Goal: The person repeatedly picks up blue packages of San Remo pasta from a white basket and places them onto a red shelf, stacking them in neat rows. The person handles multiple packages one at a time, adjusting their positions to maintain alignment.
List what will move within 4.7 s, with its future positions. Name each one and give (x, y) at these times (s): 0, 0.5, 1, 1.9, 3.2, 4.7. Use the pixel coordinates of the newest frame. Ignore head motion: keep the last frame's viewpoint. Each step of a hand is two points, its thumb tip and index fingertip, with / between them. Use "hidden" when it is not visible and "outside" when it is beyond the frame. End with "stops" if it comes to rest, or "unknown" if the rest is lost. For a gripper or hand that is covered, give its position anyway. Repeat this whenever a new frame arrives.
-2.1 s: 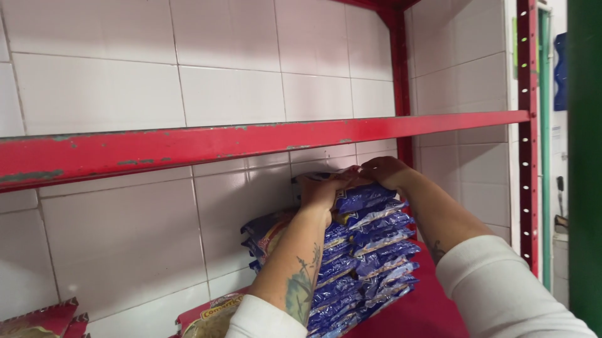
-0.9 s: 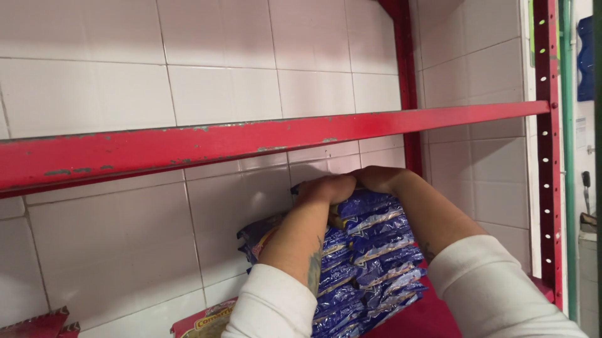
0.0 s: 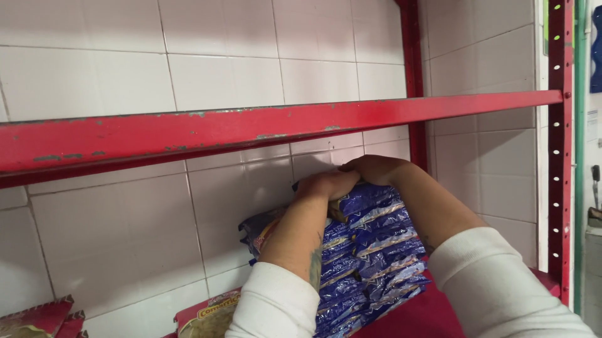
blue San Remo macaroni bag: (353, 191) (351, 192) (346, 189) (350, 203) hidden hidden
left hand: (356, 167)/(342, 174) (359, 169)/(347, 177) (364, 181)/(357, 179) (388, 299)/(393, 281) outside outside
right hand: (352, 169)/(340, 176) (354, 174)/(349, 179) (355, 178)/(361, 184) (381, 247)/(367, 240) outside outside

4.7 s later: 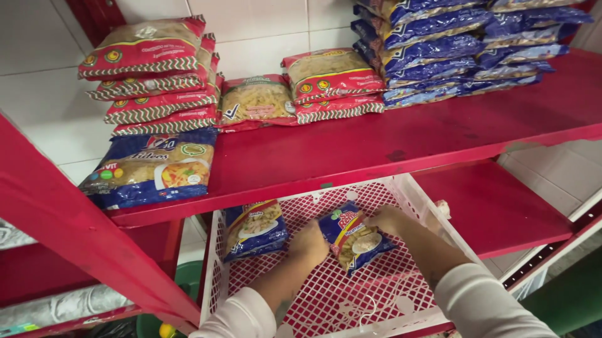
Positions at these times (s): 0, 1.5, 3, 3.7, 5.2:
blue San Remo macaroni bag: (355, 237) (380, 275) (405, 299) (409, 287) (410, 309)
left hand: (325, 240)/(319, 232) (363, 267)/(350, 248) (361, 240)/(361, 232) (398, 313)/(384, 272) outside/(381, 286)
right hand: (359, 227)/(370, 223) (388, 267)/(381, 273) (432, 238)/(423, 241) (444, 225)/(436, 233) (426, 312)/(417, 282)

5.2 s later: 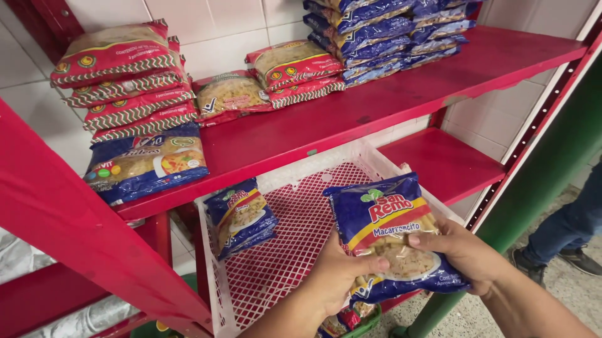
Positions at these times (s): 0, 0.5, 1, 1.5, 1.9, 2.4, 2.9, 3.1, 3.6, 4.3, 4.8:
blue San Remo macaroni bag: (396, 238) (402, 252) (441, 166) (449, 88) (442, 31) outside outside outside outside outside outside
left hand: (390, 266)/(369, 233) (378, 241)/(365, 232) (414, 154)/(399, 136) (426, 78)/(408, 62) (420, 4)/(392, 14) outside outside outside outside outside outside
right hand: (409, 241)/(397, 224) (417, 253)/(403, 240) (461, 147)/(443, 160) (459, 59)/(428, 83) (459, 1)/(436, 23) outside outside outside outside outside outside

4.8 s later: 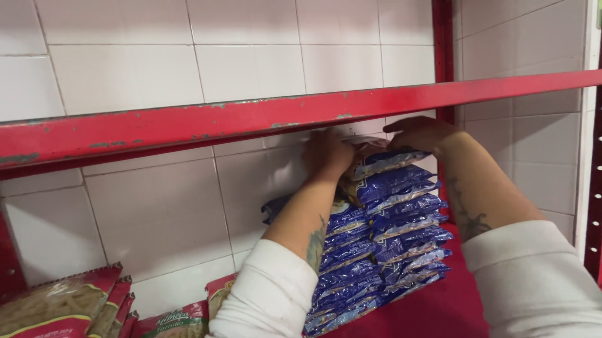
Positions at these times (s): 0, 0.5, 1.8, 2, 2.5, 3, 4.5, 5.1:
blue San Remo macaroni bag: (378, 155) (365, 162) (365, 162) (363, 161) (360, 164) (367, 162) hidden hidden
left hand: (346, 144)/(337, 138) (353, 129)/(354, 154) (345, 144)/(348, 149) (344, 149)/(350, 148) (349, 148)/(338, 153) (367, 186)/(363, 167) outside outside
right hand: (388, 150)/(383, 126) (345, 134)/(362, 147) (341, 143)/(355, 152) (354, 150)/(352, 148) (353, 147)/(356, 152) (376, 141)/(380, 149) outside outside

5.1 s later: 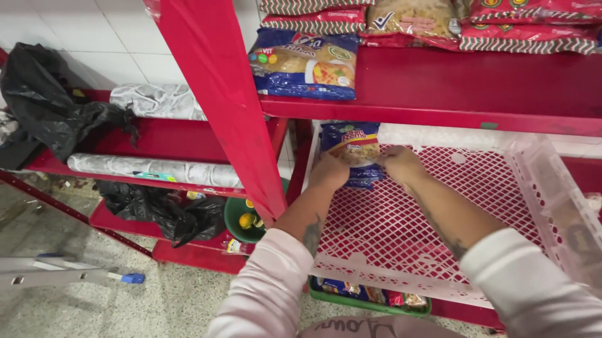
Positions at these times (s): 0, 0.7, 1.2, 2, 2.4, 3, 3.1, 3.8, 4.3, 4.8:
blue San Remo shell pasta bag: (352, 150) (370, 162) (414, 198) (472, 251) (477, 245) (484, 247) (481, 247) (466, 220) (529, 270) outside
left hand: (351, 162)/(324, 156) (364, 170)/(355, 166) (394, 238)/(384, 196) (440, 185)/(423, 188) (400, 165)/(418, 184) (453, 241)/(441, 225) (450, 243)/(439, 226) (432, 211)/(427, 210) (469, 238)/(463, 249) (553, 313)/(518, 230)
right hand: (372, 159)/(382, 152) (379, 164)/(389, 162) (423, 200)/(415, 192) (465, 243)/(461, 215) (480, 242)/(476, 217) (472, 185)/(472, 189) (478, 183)/(476, 189) (482, 266)/(472, 234) (523, 276)/(494, 238) outside/(575, 258)

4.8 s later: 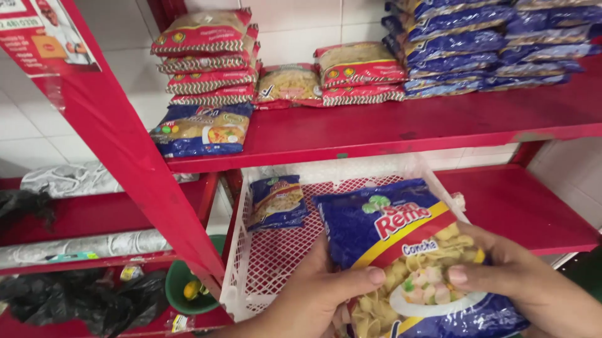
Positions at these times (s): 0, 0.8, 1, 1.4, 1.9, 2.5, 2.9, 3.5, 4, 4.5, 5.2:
blue San Remo shell pasta bag: (419, 263) (453, 96) (455, 67) outside outside outside outside outside outside outside outside
left hand: (383, 276)/(368, 226) (428, 99)/(400, 63) (435, 68)/(405, 33) outside outside outside outside outside outside outside outside
right hand: (441, 275)/(412, 238) (482, 96)/(459, 76) (485, 67)/(460, 55) outside outside outside outside outside outside outside outside

